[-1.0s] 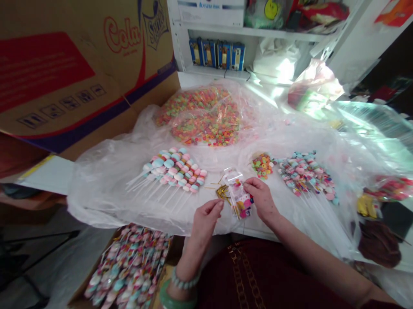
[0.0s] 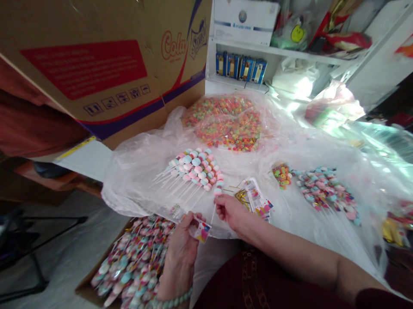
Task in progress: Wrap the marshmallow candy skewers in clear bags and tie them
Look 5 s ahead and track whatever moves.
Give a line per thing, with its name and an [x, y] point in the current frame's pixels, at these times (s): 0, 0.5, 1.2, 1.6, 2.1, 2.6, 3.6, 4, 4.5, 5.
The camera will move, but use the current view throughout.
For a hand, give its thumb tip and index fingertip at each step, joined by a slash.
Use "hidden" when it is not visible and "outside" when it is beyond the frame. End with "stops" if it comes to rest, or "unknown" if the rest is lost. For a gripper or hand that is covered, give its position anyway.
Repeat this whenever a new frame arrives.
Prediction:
pink-tipped marshmallow skewer: [218, 190] [232, 201] [234, 192] [230, 196] [234, 191] [232, 193] [238, 211] [239, 210] [238, 206] [236, 210]
clear printed candy bag: [190, 221] [214, 213] [230, 205] [223, 205] [226, 202] [225, 202] [208, 196] [208, 200] [215, 202] [211, 197]
left hand: [193, 212]/[195, 215] [222, 205]/[221, 205] [240, 198]/[236, 202] [233, 198]/[230, 200] [240, 202]/[236, 205] [232, 196]/[230, 198] [207, 192]/[208, 192] [203, 195]/[207, 196] [213, 196]/[218, 195] [207, 190]/[210, 192]
right hand: [214, 201]/[217, 201] [246, 223]/[248, 225] [247, 212]/[248, 214] [243, 214]/[243, 215] [244, 208]/[245, 211] [244, 208]/[246, 211] [257, 225]/[259, 229] [258, 224]/[260, 227] [255, 222]/[257, 226] [256, 221]/[251, 226]

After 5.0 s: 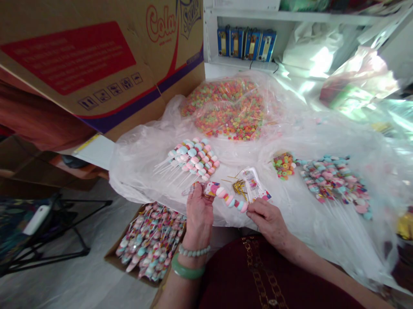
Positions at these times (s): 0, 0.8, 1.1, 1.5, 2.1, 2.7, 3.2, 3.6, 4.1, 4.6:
clear printed candy bag: [205, 188] [209, 188] [212, 183] [215, 182] [214, 183] [210, 184] stops
left hand: [200, 181]/[204, 183] [217, 185]/[218, 189] [228, 189]/[226, 189] [224, 186]/[225, 189] [219, 183]/[219, 182] [224, 185]/[226, 185] [224, 185]/[228, 186] [217, 186]/[223, 185] [221, 185]/[228, 188] [220, 183]/[228, 188]
right hand: [249, 212]/[244, 216] [249, 209]/[248, 213] [251, 206]/[248, 213] [249, 205]/[247, 209] [244, 208]/[243, 208] [244, 211]/[245, 212] [244, 203]/[242, 208] [246, 207]/[237, 199] [246, 213]/[229, 202] [241, 201]/[240, 202]

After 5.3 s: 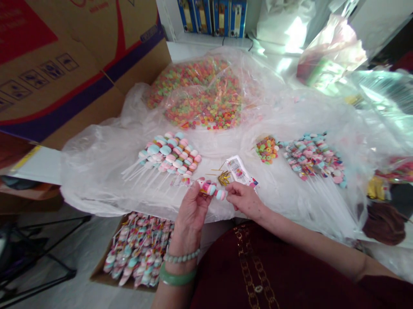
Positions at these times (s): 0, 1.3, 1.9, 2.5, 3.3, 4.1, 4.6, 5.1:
pink-tipped marshmallow skewer: [211, 190] [206, 185] [199, 186] [200, 185] [198, 186] [195, 187] [203, 185] [200, 192]
clear printed candy bag: [190, 182] [195, 179] [188, 177] [190, 178] [194, 182] [193, 186] [201, 184] [198, 192]
left hand: [200, 183]/[202, 180] [212, 183]/[203, 174] [180, 171]/[191, 165] [195, 174]/[200, 176] [190, 172]/[201, 174] [197, 177]/[200, 178] [205, 184]/[215, 186] [221, 195]/[222, 189]
right hand: [228, 198]/[225, 195] [221, 196]/[222, 201] [216, 198]/[215, 197] [213, 201]/[214, 200] [209, 200]/[213, 202] [221, 201]/[216, 195] [224, 202]/[217, 198] [222, 205]/[225, 206]

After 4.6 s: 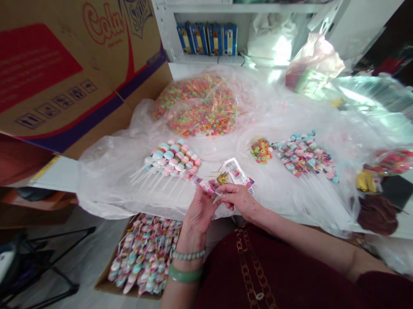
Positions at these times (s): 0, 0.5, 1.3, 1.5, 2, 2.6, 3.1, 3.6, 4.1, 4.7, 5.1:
pink-tipped marshmallow skewer: [202, 184] [199, 189] [198, 192] [201, 189] [222, 180] [199, 183] [198, 184] [203, 182] [207, 180] [224, 208] [219, 213]
clear printed candy bag: [201, 183] [198, 189] [197, 192] [200, 189] [222, 179] [199, 182] [198, 183] [203, 181] [206, 179] [224, 208] [219, 213]
gold twist tie: hidden hidden hidden hidden hidden hidden hidden [206, 193] [205, 194] [207, 222] [212, 212]
left hand: [204, 182]/[213, 184] [219, 191]/[220, 187] unknown
right hand: [222, 198]/[215, 195] [219, 199]/[222, 201] [214, 200]/[214, 204] [216, 197]/[218, 202] [216, 184]/[217, 182] [226, 161]/[224, 164] [224, 163]/[221, 165] [208, 196]/[209, 199] [213, 193]/[212, 199] [210, 224]/[207, 218] [210, 199]/[215, 208]

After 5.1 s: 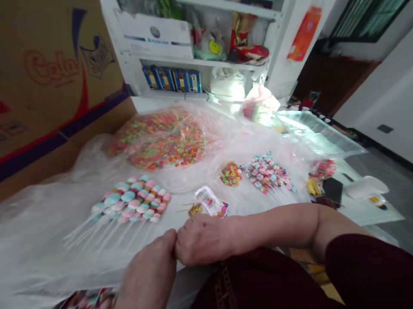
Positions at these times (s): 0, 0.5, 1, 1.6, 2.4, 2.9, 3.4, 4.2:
pink-tipped marshmallow skewer: [194, 258] [187, 269] hidden hidden hidden hidden hidden hidden
clear printed candy bag: [194, 258] [187, 269] hidden hidden hidden hidden hidden hidden
gold twist tie: [185, 260] [192, 243] hidden hidden hidden hidden hidden hidden
clear printed candy bag: [211, 203] [211, 203] [211, 203] [211, 203] [187, 232] [142, 265] [102, 305] [170, 268]
blue-tipped marshmallow skewer: [160, 208] [160, 208] [160, 208] [160, 208] [160, 208] [160, 208] [142, 203] [164, 228]
left hand: [174, 249]/[175, 255] [191, 239]/[198, 246] [204, 238]/[211, 223] [199, 236]/[204, 236] [185, 237]/[190, 226] [133, 261]/[141, 255] [113, 284]/[111, 283] [174, 253]/[169, 259]
right hand: [180, 243]/[187, 254] [191, 243]/[199, 243] [234, 228]/[234, 229] [225, 204]/[223, 201] [191, 233]/[194, 234] [146, 255]/[140, 262] [113, 219]/[116, 219] [194, 263]/[197, 261]

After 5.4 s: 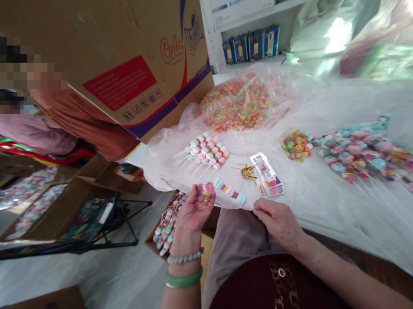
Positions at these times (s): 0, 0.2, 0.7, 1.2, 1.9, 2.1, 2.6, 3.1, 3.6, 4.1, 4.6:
clear printed candy bag: [201, 191] [200, 190] [199, 188] [201, 189] [201, 191] [201, 190] [204, 192] [209, 190] [210, 189] stops
left hand: [196, 189]/[196, 186] [195, 189]/[194, 186] [195, 186]/[195, 185] [197, 188]/[199, 188] [199, 186]/[200, 189] [201, 186]/[201, 189] [205, 187]/[205, 191] [212, 187]/[213, 189] [216, 186]/[219, 186] [226, 188]/[229, 186] [218, 182]/[226, 184]
right hand: [255, 211]/[258, 219] [254, 207]/[255, 216] [258, 205]/[257, 214] [257, 208]/[258, 217] [255, 210]/[255, 216] [254, 212]/[254, 218] [254, 213]/[254, 215] [253, 212]/[253, 215] [252, 211]/[252, 214] [248, 211]/[250, 214] [250, 210]/[249, 216]

